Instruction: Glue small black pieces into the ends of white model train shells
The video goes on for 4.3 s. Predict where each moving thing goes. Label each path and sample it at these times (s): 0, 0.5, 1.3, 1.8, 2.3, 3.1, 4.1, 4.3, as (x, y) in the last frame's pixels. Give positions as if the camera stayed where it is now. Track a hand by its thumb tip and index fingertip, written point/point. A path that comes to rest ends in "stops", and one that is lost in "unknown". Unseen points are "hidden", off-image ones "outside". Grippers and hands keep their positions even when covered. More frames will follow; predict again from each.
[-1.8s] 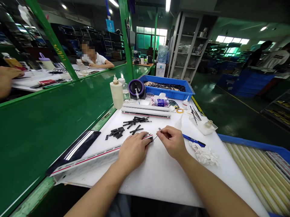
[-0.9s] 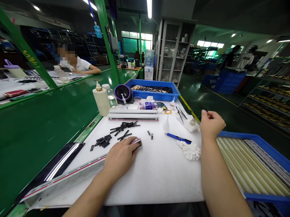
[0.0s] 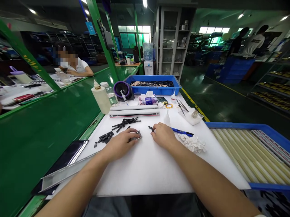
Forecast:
white model train shell with red stripe: (94, 160) (96, 163) (130, 158) (122, 161) (124, 165) (130, 151) (140, 152) (141, 152)
small white glue bottle: (167, 119) (167, 119) (167, 119) (167, 119) (167, 119) (167, 119) (119, 141) (113, 147)
small black plastic piece: (153, 129) (153, 132) (154, 129) (119, 148) hidden hidden hidden hidden
left hand: (136, 139)/(140, 138) (137, 146)/(141, 140) (163, 164)/(164, 163) (77, 183)/(85, 157) (81, 179)/(92, 160) (91, 166)/(97, 165) (109, 161)/(104, 160) (109, 161)/(104, 161)
right hand: (153, 132)/(153, 130) (153, 134)/(153, 133) (156, 127)/(155, 129) (122, 147)/(122, 149) (86, 174)/(80, 177) (162, 120)/(164, 118) (100, 139)/(107, 146) (95, 148)/(107, 158)

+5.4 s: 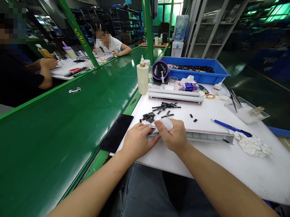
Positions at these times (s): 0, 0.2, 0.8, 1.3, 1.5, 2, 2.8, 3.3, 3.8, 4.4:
white model train shell with red stripe: (191, 135) (191, 135) (191, 135) (191, 134) (191, 135) (186, 134) (180, 132) (181, 132) (184, 133) (186, 136)
small white glue bottle: (164, 125) (165, 125) (165, 125) (166, 124) (166, 124) (257, 84) (217, 110) stops
thin metal pin tool: hidden hidden hidden hidden hidden hidden hidden (255, 104) outside (154, 132)
right hand: (156, 122)/(164, 134) (157, 122)/(165, 134) (157, 122)/(165, 134) (158, 121)/(167, 134) (158, 121)/(167, 134) (257, 82)/(248, 80) (247, 101)/(252, 95) (263, 100)/(263, 102) outside (155, 131)/(155, 135)

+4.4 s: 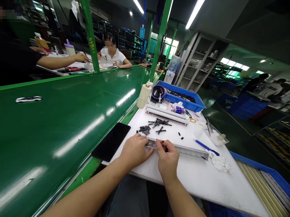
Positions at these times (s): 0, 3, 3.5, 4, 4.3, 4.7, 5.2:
white model train shell with red stripe: (178, 149) (168, 145) (171, 147) (166, 142) (167, 143) (168, 146) (168, 146)
thin metal pin tool: (155, 142) (231, 130) hidden hidden hidden hidden hidden
left hand: (153, 146)/(147, 147) (148, 144)/(143, 142) (149, 147)/(145, 144) (140, 142)/(142, 142) (140, 141)/(141, 143) stops
right hand: (157, 141)/(155, 145) (240, 126)/(236, 128) (195, 157)/(194, 144) (192, 150)/(186, 143) (192, 151)/(186, 144) (193, 154)/(188, 146) (192, 155)/(188, 146)

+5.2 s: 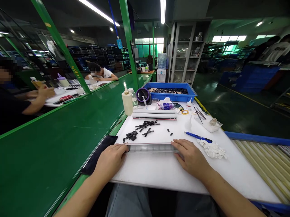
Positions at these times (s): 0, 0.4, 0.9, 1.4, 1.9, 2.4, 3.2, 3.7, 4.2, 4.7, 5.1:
white model train shell with red stripe: (151, 148) (155, 127) (135, 146) (136, 149) (136, 148) (135, 148) stops
small white glue bottle: (188, 124) (188, 124) (188, 124) (188, 124) (188, 124) (188, 124) (188, 124) (188, 124) (190, 121) (197, 120) (190, 127)
small black plastic piece: (171, 134) (171, 134) (171, 134) (172, 134) (171, 138) (170, 141) (166, 140) stops
left hand: (123, 151)/(126, 153) (129, 138)/(117, 126) (136, 150)/(145, 137) (159, 151)/(163, 139) (161, 147)/(162, 138) (161, 145)/(162, 137) (163, 145)/(162, 145) (165, 144)/(166, 141) stops
right hand: (177, 152)/(171, 143) (174, 143)/(173, 133) (176, 131)/(175, 132) (174, 134)/(173, 134) (174, 137)/(174, 139) (175, 140)/(173, 143) (192, 121)/(191, 119) (195, 120)/(195, 114) (188, 122)/(188, 119) (198, 118)/(196, 115) (186, 123)/(183, 129)

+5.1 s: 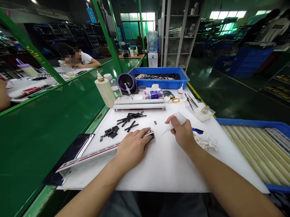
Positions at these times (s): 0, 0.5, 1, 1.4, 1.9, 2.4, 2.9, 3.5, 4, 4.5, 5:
small white glue bottle: (177, 121) (166, 128) (165, 126) (166, 126) (166, 126) (191, 112) (177, 112) (176, 115) stops
thin metal pin tool: hidden hidden hidden hidden hidden hidden hidden (209, 104) (213, 103) (157, 132) (170, 118)
right hand: (171, 116)/(168, 124) (159, 124)/(160, 132) (158, 124)/(160, 133) (159, 124)/(165, 136) (160, 123)/(168, 135) (195, 104)/(184, 112) (175, 113)/(176, 109) (212, 102)/(214, 97) (219, 98)/(220, 99) (158, 127)/(158, 128) (178, 112)/(178, 112)

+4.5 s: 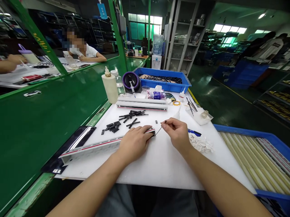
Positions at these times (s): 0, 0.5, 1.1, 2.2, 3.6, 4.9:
white model train shell with red stripe: (109, 145) (108, 145) (108, 145) (111, 141) (130, 145) (134, 140)
thin metal pin tool: (159, 130) (173, 118) (210, 108) hidden hidden hidden
left hand: (150, 138)/(153, 136) (149, 137)/(153, 136) (150, 137)/(152, 136) (149, 133)/(153, 133) (87, 164)/(92, 141) (100, 153)/(99, 151)
right hand: (161, 125)/(161, 126) (181, 113)/(181, 113) (216, 103)/(216, 104) (157, 121)/(156, 121) (93, 166)/(91, 172) unknown

